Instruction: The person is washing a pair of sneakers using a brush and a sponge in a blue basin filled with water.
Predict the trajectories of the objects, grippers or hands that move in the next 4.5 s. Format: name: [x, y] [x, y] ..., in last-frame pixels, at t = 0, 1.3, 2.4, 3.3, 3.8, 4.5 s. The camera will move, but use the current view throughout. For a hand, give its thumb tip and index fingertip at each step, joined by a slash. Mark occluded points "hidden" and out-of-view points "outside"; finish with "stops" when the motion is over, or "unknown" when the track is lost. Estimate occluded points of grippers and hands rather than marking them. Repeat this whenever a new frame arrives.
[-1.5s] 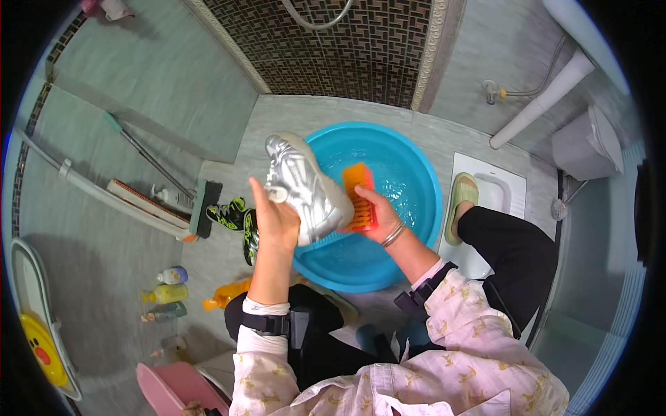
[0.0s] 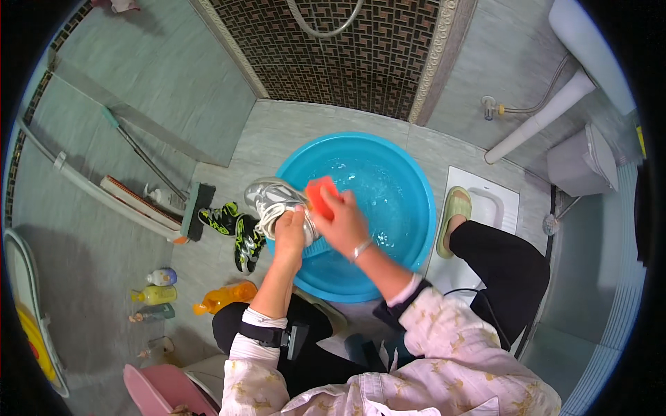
silver sneaker with white laces: [279, 206] [299, 202] [299, 172] [281, 185] [286, 187] [299, 205]
orange-red scrub brush: [323, 197] [345, 196] [295, 202] [382, 209] [327, 188] [332, 181]
left hand: [297, 207]/[308, 215] [272, 197]/[289, 193] [248, 194]/[291, 174] [229, 197]/[270, 180] [238, 197]/[278, 181] [266, 187]/[279, 182]
right hand: [316, 217]/[324, 189] [344, 217]/[353, 184] [301, 219]/[302, 177] [376, 220]/[393, 197] [328, 204]/[332, 172] [327, 198]/[342, 161]

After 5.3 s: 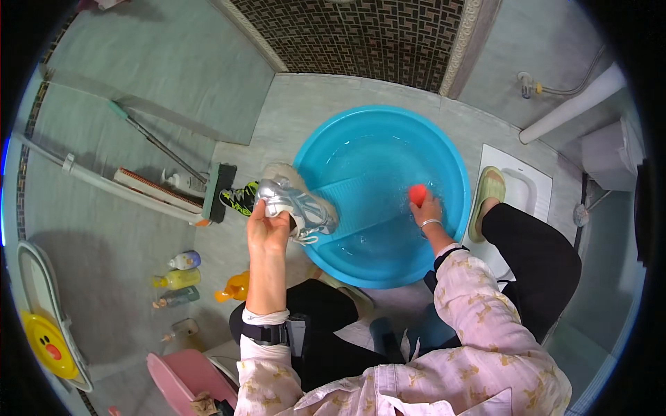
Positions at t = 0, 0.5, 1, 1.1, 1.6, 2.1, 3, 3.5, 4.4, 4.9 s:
silver sneaker with white laces: [296, 202] [286, 212] [288, 206] [290, 200] [317, 195] [354, 151] [304, 178] [279, 179] [314, 173] [306, 166]
orange-red scrub brush: [417, 196] [276, 166] [298, 178] [332, 202] [380, 197] [376, 223] [396, 207] [408, 196] [370, 209] [367, 208]
left hand: [258, 199]/[266, 190] [255, 201]/[263, 192] [258, 198]/[265, 190] [258, 197]/[265, 189] [343, 218]/[340, 202] [342, 239]/[351, 227] [312, 254]/[308, 190] [304, 239]/[294, 184] [320, 221]/[309, 189] [318, 210]/[300, 178]
right hand: [411, 203]/[425, 191] [282, 189]/[285, 148] [305, 199]/[309, 162] [332, 218]/[335, 188] [377, 175]/[370, 179] [377, 193]/[354, 185] [327, 181]/[308, 150] [400, 202]/[387, 168] [375, 222]/[357, 216] [376, 226]/[355, 215]

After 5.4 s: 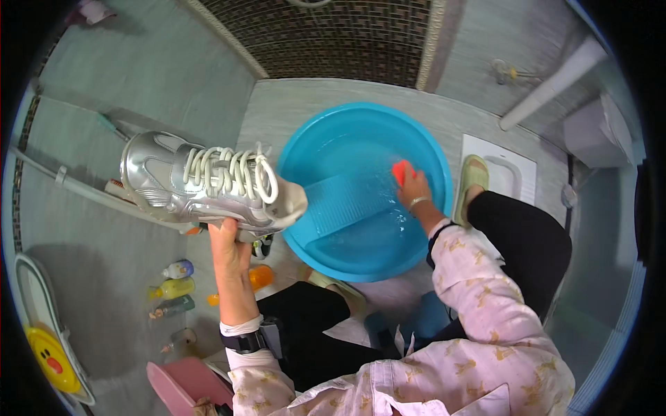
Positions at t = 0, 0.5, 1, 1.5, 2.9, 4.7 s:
silver sneaker with white laces: [211, 184] [231, 166] [238, 167] [286, 168] [266, 164] [300, 165]
orange-red scrub brush: [402, 174] [382, 170] [356, 185] [337, 214] [326, 181] [350, 221]
left hand: [228, 216]/[223, 187] [244, 202]/[239, 175] [250, 200]/[243, 175] [283, 202]/[275, 178] [255, 185]/[272, 170] [294, 195]/[280, 172]
right hand: [400, 189]/[403, 166] [384, 180]/[374, 161] [371, 199]/[350, 176] [344, 212]/[318, 205] [358, 187]/[319, 182] [360, 232]/[332, 222]

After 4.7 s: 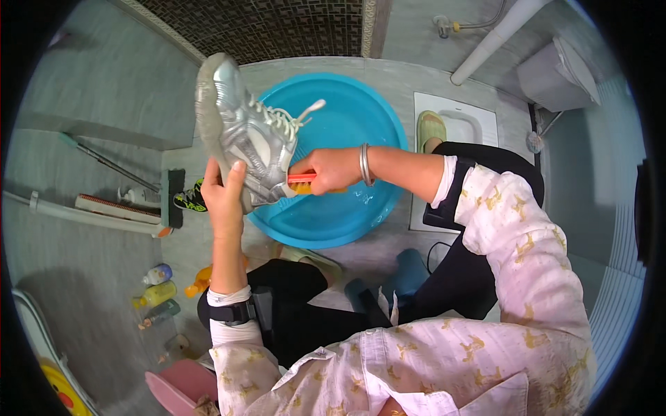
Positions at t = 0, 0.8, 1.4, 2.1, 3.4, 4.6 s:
silver sneaker with white laces: [246, 135] [173, 172] [174, 170] [195, 134] [192, 127] [167, 166]
orange-red scrub brush: [304, 182] [345, 159] [341, 164] [282, 138] [275, 182] [338, 139]
left hand: [242, 163]/[228, 146] [180, 181]/[204, 160] [168, 190]/[196, 158] [210, 167]/[180, 146] [221, 159]/[166, 156] [160, 189]/[172, 165]
right hand: [315, 191]/[287, 187] [346, 168]/[348, 160] [338, 171]/[334, 164] [270, 127]/[261, 135] [274, 198]/[262, 176] [352, 155]/[337, 130]

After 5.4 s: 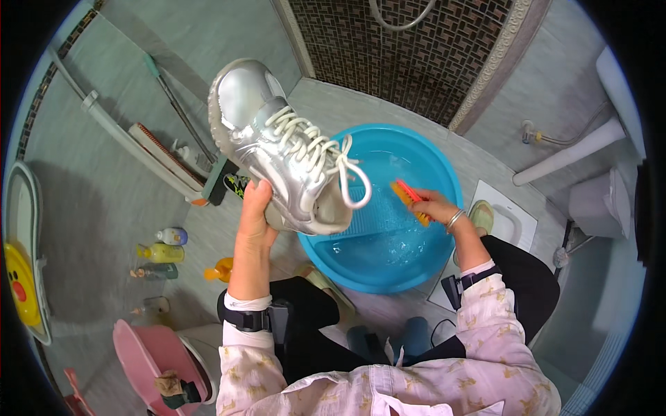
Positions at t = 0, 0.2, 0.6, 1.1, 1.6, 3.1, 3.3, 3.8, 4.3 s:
silver sneaker with white laces: [281, 151] [282, 161] [316, 162] [347, 145] [197, 295] [294, 415] [263, 412] outside [138, 415]
orange-red scrub brush: [411, 201] [409, 220] [393, 226] [420, 224] [404, 190] [395, 196] [392, 202] [400, 203] [405, 243]
left hand: [262, 182]/[279, 160] [263, 199]/[281, 158] [301, 195]/[302, 166] [343, 194]/[298, 130] [209, 325]/[195, 282] outside outside outside outside/[132, 404]
right hand: [408, 209]/[406, 194] [407, 220]/[404, 210] [397, 251]/[385, 207] [435, 225]/[419, 208] [416, 187]/[402, 169] [411, 176]/[400, 160] [406, 184]/[395, 168] [408, 194]/[397, 177] [384, 210]/[388, 190]

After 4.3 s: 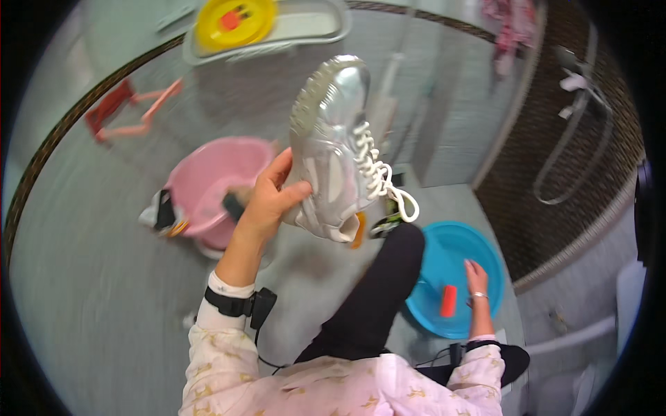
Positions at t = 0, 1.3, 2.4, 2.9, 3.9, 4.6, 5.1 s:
silver sneaker with white laces: [333, 151] [411, 154] [217, 362] [211, 360] [199, 355] [224, 345] hidden
orange-red scrub brush: [448, 301] [448, 301] [448, 301] [448, 301] [447, 304] [449, 306] [448, 314]
left hand: [308, 188]/[309, 147] [392, 168]/[380, 139] [204, 355]/[207, 358] [180, 355]/[185, 359] [179, 353]/[176, 349] [219, 253]/[218, 257] [404, 203]/[401, 199]
right hand: [465, 262]/[469, 260] [474, 273]/[467, 277] [473, 281]/[471, 285] [467, 279]/[465, 284] [456, 289]/[455, 293] [452, 309]/[452, 312] [442, 316]/[455, 317]

